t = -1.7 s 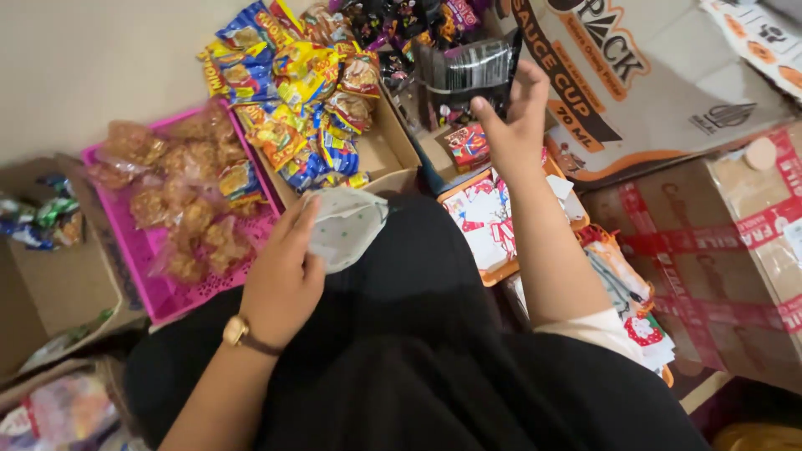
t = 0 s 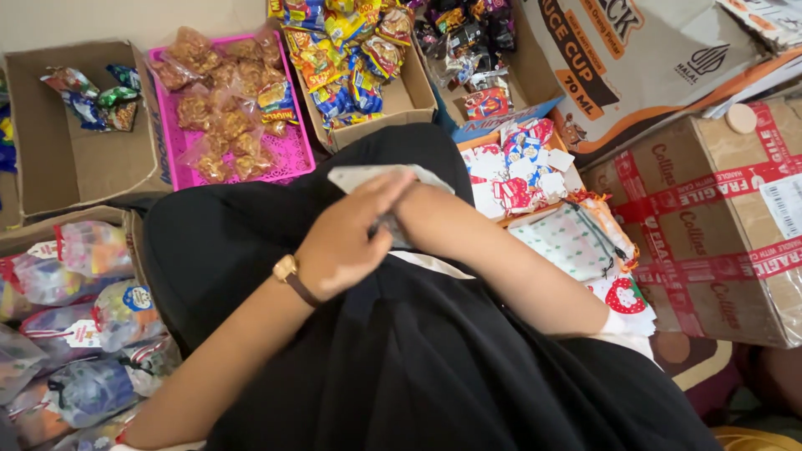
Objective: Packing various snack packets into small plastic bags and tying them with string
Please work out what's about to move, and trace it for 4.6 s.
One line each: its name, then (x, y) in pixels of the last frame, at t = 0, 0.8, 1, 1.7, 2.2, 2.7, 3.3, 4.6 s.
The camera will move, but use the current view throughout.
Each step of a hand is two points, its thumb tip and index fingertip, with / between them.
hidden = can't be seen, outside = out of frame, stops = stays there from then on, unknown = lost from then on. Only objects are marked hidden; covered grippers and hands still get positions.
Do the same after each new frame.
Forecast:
translucent cactus-print drawstring bag: (382, 194) (351, 185) (345, 182) (302, 127) (301, 117) (291, 135) (310, 113) (323, 213)
black snack packet: hidden hidden hidden (293, 116) (291, 108) (279, 127) (300, 105) hidden
blue and yellow snack packet: hidden hidden hidden (367, 87) (374, 104) (369, 98) (371, 96) (326, 206)
left hand: (387, 228)/(411, 172) (358, 220)/(387, 173) (322, 202)/(343, 156) (272, 145)/(274, 96) (277, 135)/(277, 87) (262, 153)/(262, 102) (282, 131)/(287, 83) (296, 226)/(319, 174)
right hand: (418, 214)/(415, 212) (364, 229)/(368, 227) (337, 197)/(327, 198) (362, 117)/(349, 102) (385, 102)/(393, 96) (371, 114)/(377, 109) (373, 109)/(380, 103) (348, 216)/(326, 191)

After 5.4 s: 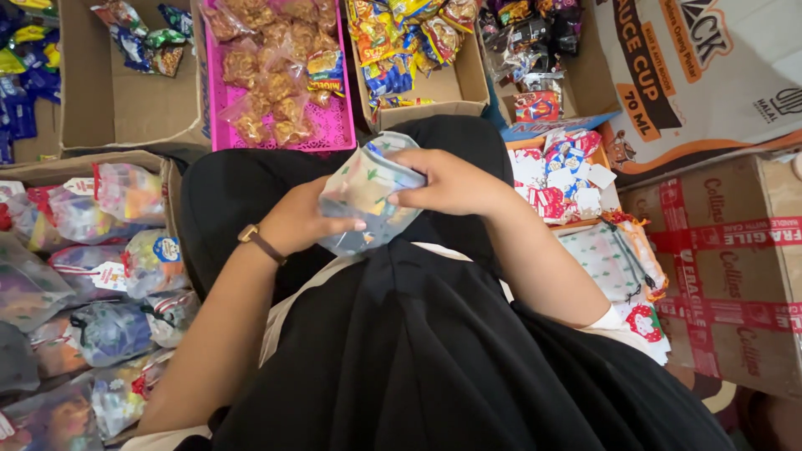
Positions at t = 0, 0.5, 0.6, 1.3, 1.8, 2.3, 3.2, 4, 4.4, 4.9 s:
translucent cactus-print drawstring bag: (370, 198) (376, 186) (379, 186) (384, 182) (359, 212) (345, 197) (292, 126) (182, 84) (180, 90) (165, 113)
black snack packet: hidden hidden hidden hidden (363, 215) (337, 181) (289, 117) (194, 69) (192, 73) (167, 100)
blue and yellow snack packet: (367, 192) (378, 186) (382, 185) (385, 209) (356, 232) (353, 204) (303, 132) (180, 86) (179, 90) (173, 123)
white and green snack packet: (167, 60) (167, 60) (167, 60) (167, 60) (167, 60) (167, 60) (167, 60) (172, 48) (159, 44) outside
left hand: (368, 228)/(359, 180) (376, 200)/(375, 172) (366, 189)/(379, 173) (383, 243)/(341, 143) (335, 225)/(347, 196) (324, 208)/(355, 164) (216, 126)/(212, 109) (190, 94)/(178, 61) (182, 73)/(180, 67) outside/(6, 7)
right hand: (391, 200)/(378, 173) (399, 179)/(395, 144) (404, 169)/(400, 155) (403, 189)/(400, 184) (380, 244)/(397, 239) (371, 222)/(358, 169) (330, 112)/(296, 72) (219, 101)/(205, 50) (217, 104)/(202, 57) (211, 123)/(175, 67)

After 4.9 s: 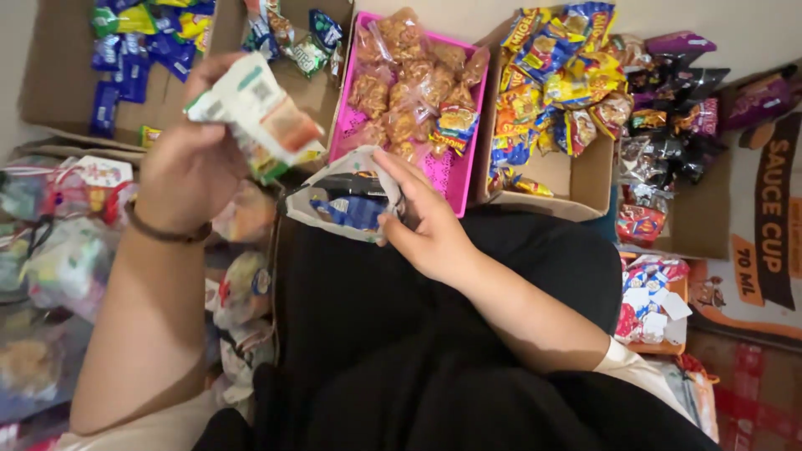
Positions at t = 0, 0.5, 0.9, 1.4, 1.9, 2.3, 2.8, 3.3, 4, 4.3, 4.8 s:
translucent cactus-print drawstring bag: (347, 197) (397, 312) (393, 338) (395, 330) (403, 319) (405, 306) (391, 307) (389, 311) (377, 300) (333, 270) (256, 166)
black snack packet: (353, 184) hidden hidden hidden hidden hidden hidden (393, 296) (384, 285) (350, 254) hidden
blue and yellow snack packet: (353, 212) (369, 258) (381, 297) (398, 347) (408, 344) (406, 336) (403, 328) (401, 320) (373, 290) (359, 276) (286, 170)
white and green snack packet: (257, 115) (365, 414) outside (394, 357) (408, 357) (409, 351) (396, 343) (387, 343) (372, 336) (320, 301) (237, 171)
left hand: (228, 129)/(245, 67) (344, 382)/(360, 316) (386, 416)/(404, 396) (365, 325)/(365, 333) (418, 394)/(400, 315) (358, 323)/(369, 335) (360, 334)/(359, 328) (361, 330)/(369, 324) (350, 322)/(368, 293) (303, 301)/(311, 290) (143, 104)/(149, 95)
right hand: (385, 216)/(377, 158) (406, 325)/(395, 264) (428, 351)/(408, 297) (424, 343)/(407, 291) (438, 336)/(423, 288) (455, 325)/(409, 310) (434, 320)/(403, 298) (438, 313)/(403, 289) (418, 314)/(392, 275) (376, 276)/(352, 231) (293, 185)/(277, 122)

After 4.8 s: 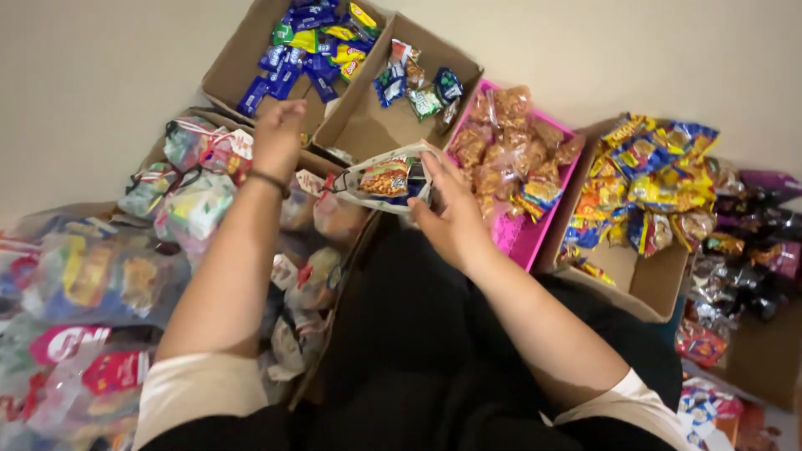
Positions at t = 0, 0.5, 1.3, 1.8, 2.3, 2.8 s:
translucent cactus-print drawstring bag: (388, 180) (389, 140) (398, 162) (402, 217) (415, 241) (410, 243)
blue and yellow snack packet: (411, 190) (403, 146) (415, 170) (429, 230) (439, 254) (439, 255)
white and green snack packet: (386, 179) (384, 140) (394, 160) (401, 217) (412, 242) (408, 244)
small blue snack packet: (254, 96) (254, 96) (254, 96) (254, 96) (261, 89) (266, 113)
left hand: (300, 107)/(305, 101) (329, 103)/(335, 88) (293, 105)/(304, 80) (269, 117)/(265, 116) (272, 94)/(261, 100) (260, 150)/(241, 111)
right hand: (411, 204)/(421, 151) (413, 163)/(417, 113) (420, 182)/(429, 137) (433, 238)/(443, 191) (439, 270)/(453, 221) (442, 268)/(450, 218)

